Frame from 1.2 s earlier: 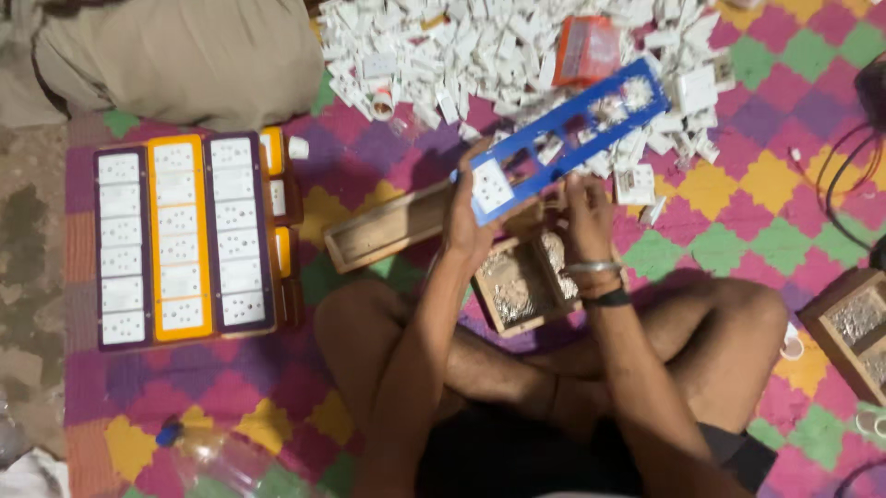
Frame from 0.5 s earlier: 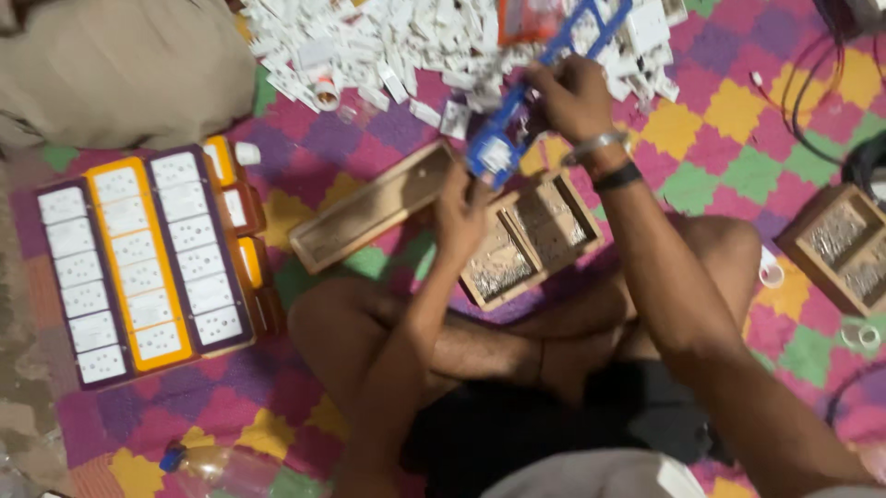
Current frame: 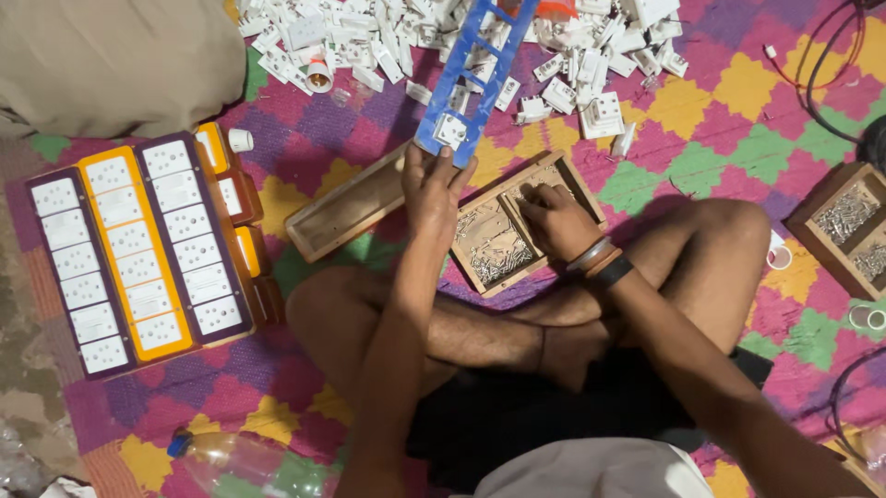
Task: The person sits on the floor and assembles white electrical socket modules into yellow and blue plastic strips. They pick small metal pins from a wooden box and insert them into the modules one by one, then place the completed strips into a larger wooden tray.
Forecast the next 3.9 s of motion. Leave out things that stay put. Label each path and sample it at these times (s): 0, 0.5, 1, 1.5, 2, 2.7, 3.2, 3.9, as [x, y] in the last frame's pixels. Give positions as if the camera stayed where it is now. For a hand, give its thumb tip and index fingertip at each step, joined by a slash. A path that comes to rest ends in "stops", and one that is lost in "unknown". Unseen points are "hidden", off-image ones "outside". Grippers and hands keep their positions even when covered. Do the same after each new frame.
blue plastic strip with white socket module: [478, 69] [485, 47] [484, 47] [487, 46] [490, 47] [474, 48] [476, 52] [492, 57]
right hand: [530, 221]/[524, 207] [533, 217]/[527, 205] [537, 216]/[532, 212] [485, 133]/[482, 135] [487, 139]/[482, 139] [489, 170]/[474, 141] [549, 215]/[547, 194] [551, 221]/[549, 214]

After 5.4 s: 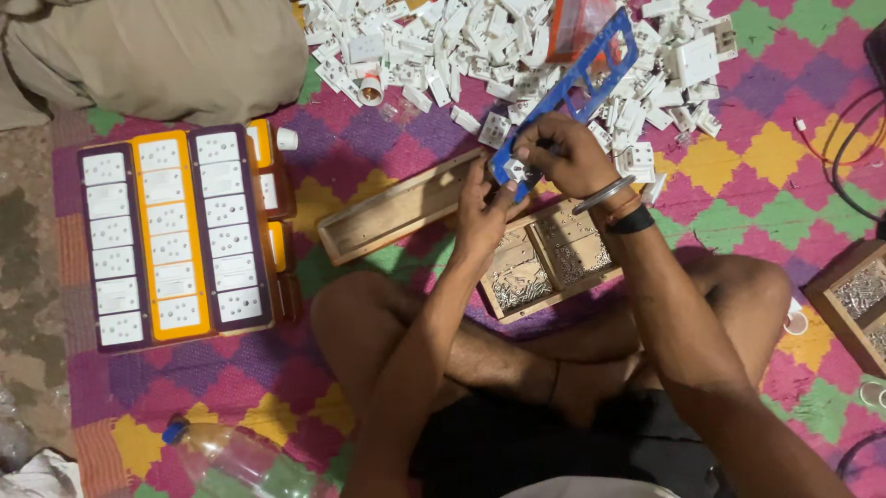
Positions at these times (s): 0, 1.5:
left hand: [513, 184]/[496, 151] [523, 186]/[515, 157]
right hand: [518, 153]/[523, 149] [539, 150]/[559, 146]

